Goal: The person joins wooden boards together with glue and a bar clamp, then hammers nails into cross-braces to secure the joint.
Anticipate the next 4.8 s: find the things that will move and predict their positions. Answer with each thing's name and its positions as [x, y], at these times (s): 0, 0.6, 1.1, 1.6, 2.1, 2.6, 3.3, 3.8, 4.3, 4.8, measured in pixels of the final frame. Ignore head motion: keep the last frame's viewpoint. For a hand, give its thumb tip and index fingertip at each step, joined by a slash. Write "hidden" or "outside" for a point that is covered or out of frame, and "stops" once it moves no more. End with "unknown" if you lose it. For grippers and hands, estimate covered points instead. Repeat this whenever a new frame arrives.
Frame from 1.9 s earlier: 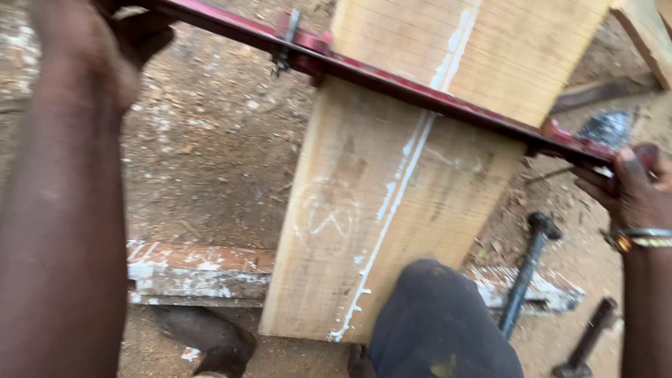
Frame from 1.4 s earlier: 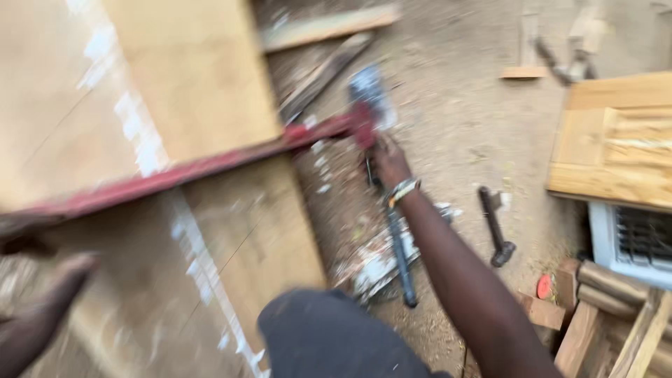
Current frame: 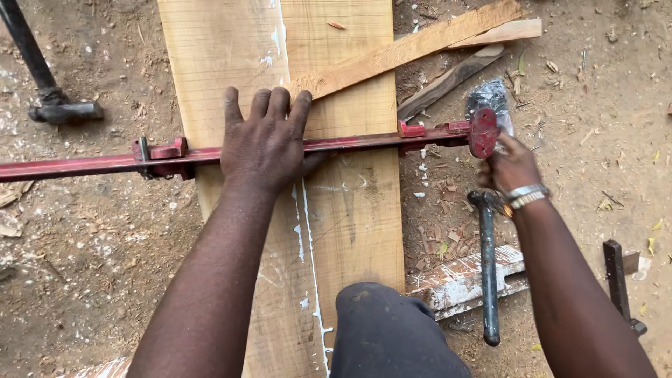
red bar clamp: [284, 148] [290, 149] [269, 148] [271, 157] [253, 190] [240, 221] [210, 170] [300, 165] [213, 156] [222, 141]
left hand: [328, 154]/[300, 88] [321, 147]/[287, 137] [311, 124]/[304, 131] [315, 138]/[307, 146] [344, 190]/[312, 166] [314, 195]/[312, 185] [338, 164]/[298, 148] [416, 62]/[409, 40] [401, 64]/[376, 62] [398, 65]/[381, 58]
right hand: [489, 147]/[487, 132] [465, 76]/[473, 83] [496, 160]/[487, 163] [525, 24]/[524, 26] [472, 37]/[483, 50] [470, 164]/[460, 170] [458, 6]/[437, 28] outside outside outside

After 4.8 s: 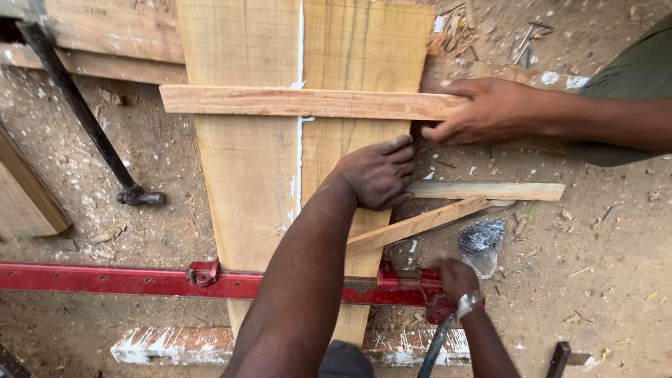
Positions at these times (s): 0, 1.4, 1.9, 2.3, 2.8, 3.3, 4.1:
red bar clamp: [242, 286] [223, 285] [262, 269] [353, 312] [305, 291] stops
thin wooden cross-brace strip: [415, 225] [415, 225] [360, 271] [324, 302] [286, 334] [286, 317] [284, 316]
white-stained wooden beam with mortises: [226, 344] [226, 344] [226, 344] [226, 344] [226, 344] [389, 372] [226, 313]
left hand: [409, 196]/[400, 176] [423, 201]/[413, 185] unknown
right hand: [447, 79]/[424, 118] [456, 265]/[460, 266] [480, 239]/[469, 247] [448, 263]/[470, 252] [441, 302]/[452, 289] [454, 317]/[455, 310] [500, 228]/[510, 221]

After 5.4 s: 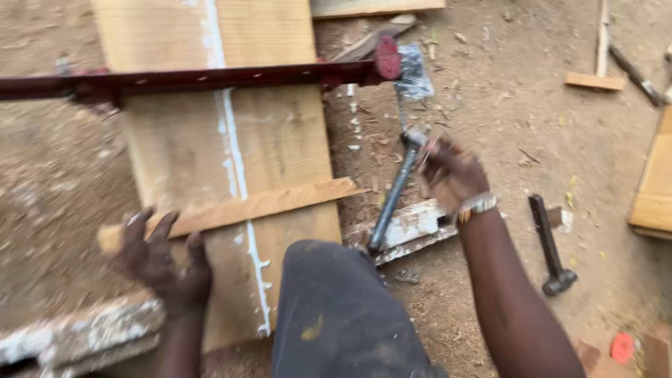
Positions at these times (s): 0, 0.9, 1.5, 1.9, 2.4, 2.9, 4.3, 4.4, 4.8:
thin wooden cross-brace strip: [231, 213] [225, 205] [225, 205] [225, 205] [225, 205] [257, 189] [239, 204] stops
white-stained wooden beam with mortises: [158, 320] [158, 320] [193, 274] [226, 297] [257, 301] [267, 268] [235, 287] stops
handful of nails: [428, 155] [229, 213] [202, 256] [203, 254] [130, 219] hidden [241, 275] [238, 273] [241, 241]
left hand: [193, 225]/[176, 202] [197, 200]/[223, 195] [182, 226]/[198, 240] [194, 236]/[188, 220] [116, 194]/[129, 199] [93, 199]/[106, 205] [234, 242]/[240, 272] [223, 238]/[236, 263] [218, 222]/[240, 225]
right hand: [428, 146]/[428, 136] [276, 221]/[259, 215] [402, 202]/[410, 192] [402, 214]/[404, 203] [407, 217]/[407, 216] [404, 204]/[404, 206] [271, 255]/[268, 251] [276, 253]/[278, 250] [288, 246]/[297, 238]

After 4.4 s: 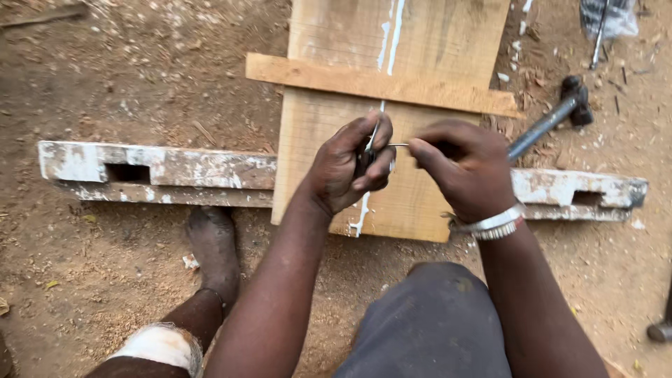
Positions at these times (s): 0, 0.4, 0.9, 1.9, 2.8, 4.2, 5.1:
ball-peen hammer with grey metal handle: [546, 122] [546, 122] [546, 122] [591, 180] outside [585, 92] [440, 71]
handful of nails: [366, 153] [373, 126] hidden hidden hidden hidden [403, 116]
left hand: [365, 108]/[369, 141] [358, 95]/[379, 107] [403, 75]/[404, 70] [405, 95]/[402, 92] [373, 36]/[377, 29] [352, 11]/[352, 11] [392, 99]/[399, 70]
right hand: [416, 145]/[417, 144] [426, 146]/[439, 140] [525, 140]/[555, 135] [515, 212]/[515, 219] [652, 291]/[636, 268] [522, 168]/[501, 179] [413, 134]/[435, 121]

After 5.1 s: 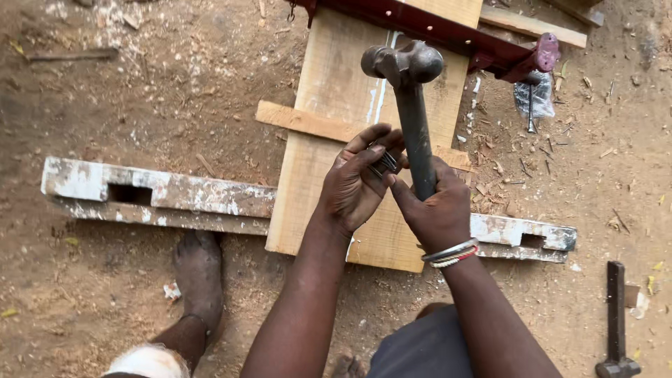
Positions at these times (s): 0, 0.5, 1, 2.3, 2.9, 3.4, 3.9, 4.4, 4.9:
ball-peen hammer with grey metal handle: [414, 131] [400, 117] [391, 121] [408, 158] [413, 153] [511, 147] [465, 136] [527, 138] [544, 156]
handful of nails: [384, 163] [371, 178] [368, 176] hidden hidden hidden hidden hidden hidden
left hand: [376, 149]/[382, 128] [373, 155]/[381, 144] [365, 151]/[369, 152] [358, 134]/[355, 127] [361, 133]/[357, 125] [318, 78]/[315, 74] [317, 83]/[318, 76] [320, 92]/[321, 81] [316, 92]/[317, 87]
right hand: [392, 177]/[409, 168] [383, 169]/[390, 164] [383, 171]/[392, 174] [413, 191]/[431, 195] [417, 194]/[432, 200] [498, 215]/[490, 220] [458, 186]/[460, 198] [487, 199]/[490, 206] [466, 201]/[460, 202]

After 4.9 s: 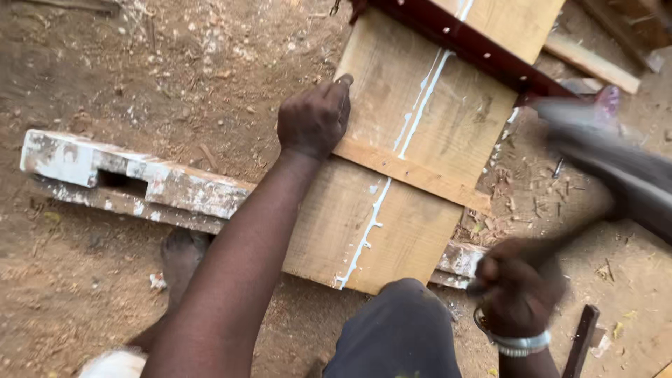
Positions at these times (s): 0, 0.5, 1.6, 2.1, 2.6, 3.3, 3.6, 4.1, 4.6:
thin wooden cross-brace strip: [388, 165] [405, 172] [405, 172] [405, 172] [405, 172] [405, 172] [379, 162] [371, 157] [372, 158]
ball-peen hammer with grey metal handle: [578, 226] [428, 177] [352, 159] [374, 165] [377, 155] [451, 248] [456, 272] [492, 260] [511, 333]
left hand: [345, 91]/[346, 84] [312, 70]/[310, 61] [318, 170]/[326, 149] [322, 172]/[331, 163] [322, 166]/[329, 166] [416, 175]/[415, 161] [435, 178]/[438, 169] [427, 181]/[430, 174] [403, 117]/[408, 112]
right hand: [483, 249]/[475, 247] [404, 223]/[403, 233] [326, 196]/[336, 201] [341, 193]/[347, 199] [349, 196]/[356, 203] [442, 267]/[449, 256] [446, 298]/[431, 308] [466, 293]/[455, 293] [508, 317]/[493, 309]

